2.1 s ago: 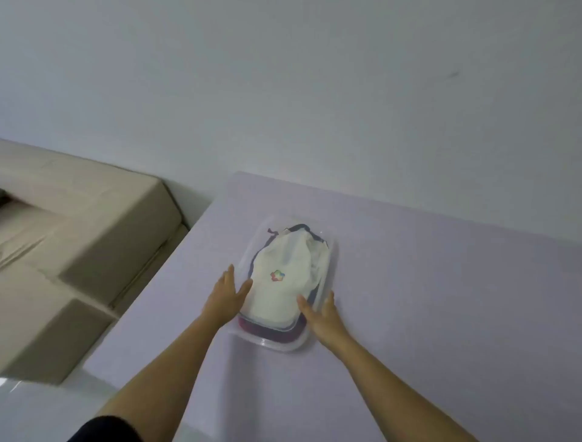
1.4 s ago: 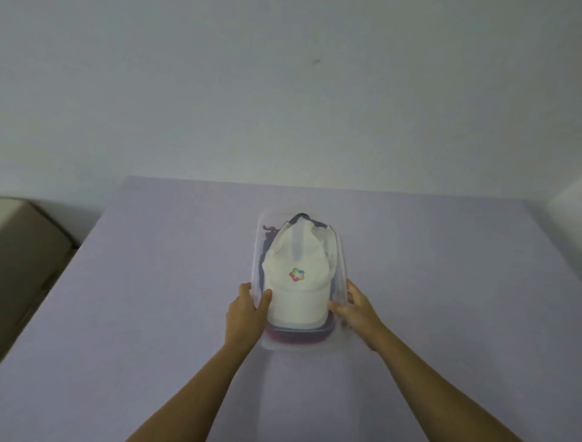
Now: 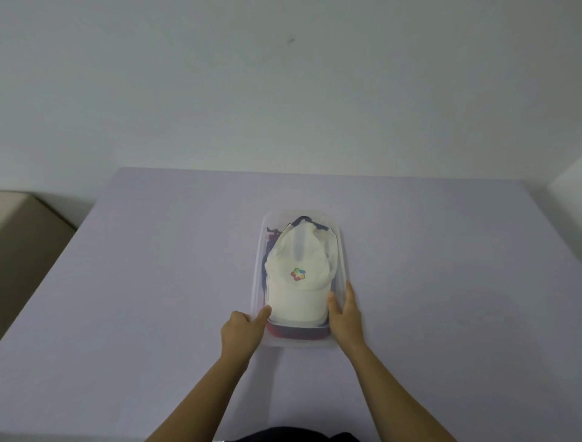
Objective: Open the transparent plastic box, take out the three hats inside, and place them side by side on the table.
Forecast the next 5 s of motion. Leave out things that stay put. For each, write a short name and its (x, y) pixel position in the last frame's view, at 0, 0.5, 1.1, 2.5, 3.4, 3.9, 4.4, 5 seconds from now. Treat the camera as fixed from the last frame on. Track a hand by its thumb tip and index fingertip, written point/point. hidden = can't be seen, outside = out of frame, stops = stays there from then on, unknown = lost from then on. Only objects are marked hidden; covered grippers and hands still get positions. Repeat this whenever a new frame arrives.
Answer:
transparent plastic lid: (299, 277) (300, 271) (210, 269) (217, 282) stops
white cap with colorful logo: (299, 272) (300, 272) (300, 272) (297, 270) (323, 237) (403, 234) (383, 229) (384, 224)
left hand: (267, 304)/(251, 327) (270, 295)/(260, 292) (164, 294)/(162, 282) (260, 294)/(250, 276) (260, 288)/(245, 268) (363, 271)/(351, 246) (347, 274)/(342, 246) (284, 261)/(271, 249)
right hand: (331, 292)/(348, 282) (361, 284)/(352, 282) (341, 313)/(348, 288) (306, 326)/(307, 279) (353, 290)/(347, 254) (435, 282)/(417, 245) (411, 273)/(399, 241) (317, 272)/(321, 249)

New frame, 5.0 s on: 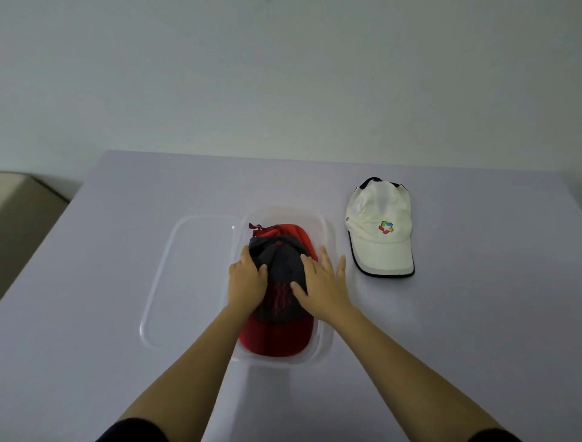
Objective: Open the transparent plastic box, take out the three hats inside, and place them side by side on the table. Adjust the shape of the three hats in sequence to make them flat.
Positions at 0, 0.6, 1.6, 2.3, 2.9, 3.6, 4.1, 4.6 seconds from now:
dark gray cap with maroon brim: (277, 293) (327, 289) (389, 336) (389, 336) (389, 336) (389, 336) (389, 336) (399, 347)
red cap with black patch: (289, 234) (289, 234) (280, 282) (284, 274) (396, 219) (482, 279) stops
left hand: (263, 265)/(250, 250) (322, 213)/(317, 239) (272, 275)/(251, 266) (262, 272)/(250, 268) (374, 223)/(359, 205) (467, 282)/(446, 252) (453, 273)/(439, 239) (393, 311)/(387, 310)
right hand: (297, 281)/(305, 253) (366, 252)/(375, 221) (311, 320)/(330, 292) (313, 327)/(331, 292) (433, 254)/(468, 222) (505, 280)/(518, 262) (521, 293)/(539, 269) (418, 329)/(416, 310)

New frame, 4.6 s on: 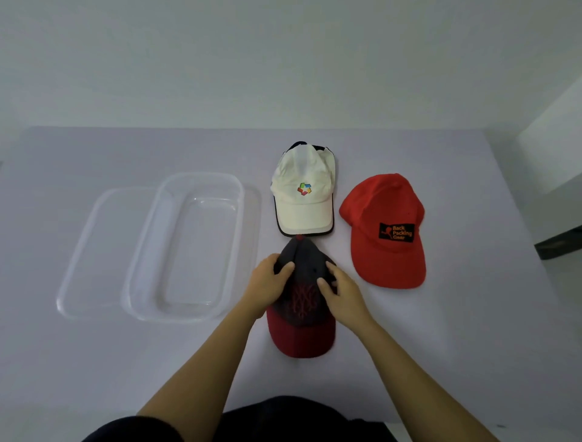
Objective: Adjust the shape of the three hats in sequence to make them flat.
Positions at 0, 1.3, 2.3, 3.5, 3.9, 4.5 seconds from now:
dark gray cap with maroon brim: (302, 297) (309, 317) (317, 309) (301, 294) (302, 291) (297, 281)
left hand: (294, 263)/(292, 264) (289, 250)/(291, 279) (288, 225)/(317, 247) (287, 235)/(288, 250) (289, 356)/(285, 300) (295, 344)/(286, 290)
right hand: (318, 279)/(323, 263) (330, 264)/(331, 281) (350, 235)/(324, 250) (328, 248)/(326, 254) (312, 353)/(330, 305) (320, 324)/(325, 294)

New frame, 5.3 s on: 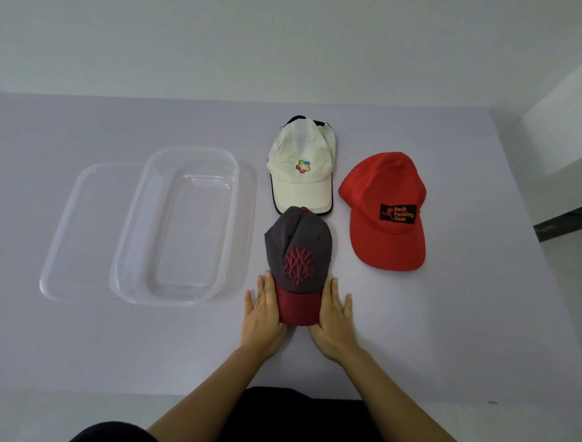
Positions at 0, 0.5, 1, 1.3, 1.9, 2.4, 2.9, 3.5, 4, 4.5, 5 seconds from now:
dark gray cap with maroon brim: (299, 264) (301, 265) (301, 258) (301, 259) (307, 252) (305, 248) (300, 268) (299, 276) (299, 272) (293, 277) (291, 276)
left hand: (290, 303)/(264, 271) (284, 305)/(266, 269) (289, 310)/(286, 271) (291, 300)/(285, 267) (281, 286)/(280, 243) (290, 281)/(288, 244) (283, 318)/(275, 270) (281, 229)/(283, 242) (283, 227)/(284, 238) (272, 224)/(268, 239) (268, 234)/(258, 245)
right hand: (309, 310)/(329, 274) (311, 312)/(334, 273) (306, 308)/(325, 269) (309, 305)/(325, 268) (320, 294)/(334, 250) (310, 289)/(323, 245) (314, 324)/(322, 270) (326, 243)/(321, 248) (327, 235)/(323, 245) (323, 239)/(321, 242) (318, 255)/(318, 259)

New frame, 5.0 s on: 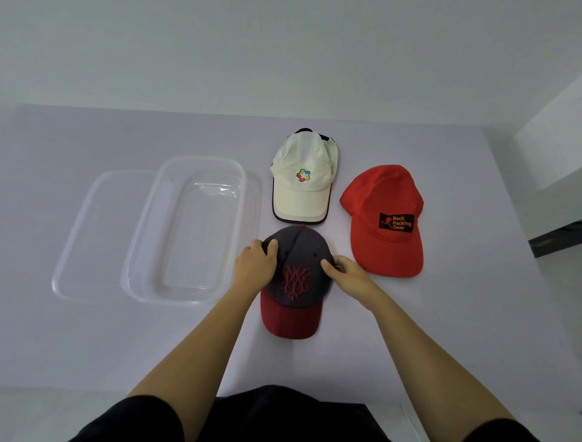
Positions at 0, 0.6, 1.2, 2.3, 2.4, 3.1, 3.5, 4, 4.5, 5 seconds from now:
dark gray cap with maroon brim: (295, 281) (301, 275) (297, 281) (311, 281) stops
red cap with black patch: (385, 220) (385, 220) (385, 220) (385, 220) (385, 220) (392, 223) (402, 227) (404, 232) (399, 236) (419, 250)
left hand: (274, 239)/(264, 251) (258, 235)/(264, 244) (276, 231)/(279, 236) (275, 193)/(277, 205) (302, 197)/(301, 209) (385, 274)/(381, 245) (389, 266)/(371, 235) (398, 267)/(380, 239) (375, 279)/(364, 242) (400, 288)/(388, 247)
right hand: (321, 260)/(321, 265) (337, 244)/(325, 249) (324, 240)/(320, 243) (373, 222)/(369, 221) (394, 228)/(391, 223) (414, 272)/(428, 249) (416, 272)/(422, 245) (412, 276)/(413, 249) (405, 289)/(428, 250) (418, 294)/(431, 262)

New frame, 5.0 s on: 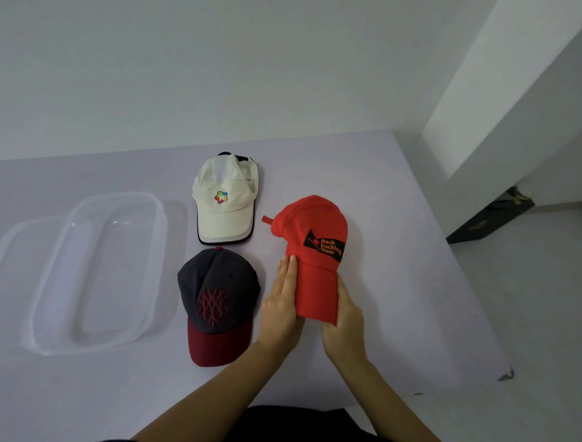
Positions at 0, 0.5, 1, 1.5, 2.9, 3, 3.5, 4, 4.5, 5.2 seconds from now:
red cap with black patch: (314, 253) (311, 257) (311, 260) (318, 273) (318, 283) (314, 296) (317, 299) (317, 277) (310, 266) (309, 297)
left hand: (306, 293)/(289, 256) (287, 233)/(293, 238) (291, 227)/(285, 222) (294, 228)/(295, 248) (307, 212)/(325, 225) (304, 212)/(324, 223) (294, 206)/(311, 223) (297, 256)/(310, 240) (289, 245)/(299, 241) (278, 268)/(278, 264)
right hand: (316, 296)/(329, 263) (342, 313)/(337, 265) (364, 244)/(361, 227) (344, 244)/(335, 241) (362, 227)/(342, 245) (355, 228)/(333, 237) (346, 263)/(321, 252) (368, 251)/(329, 244) (335, 266)/(314, 253) (330, 294)/(333, 306)

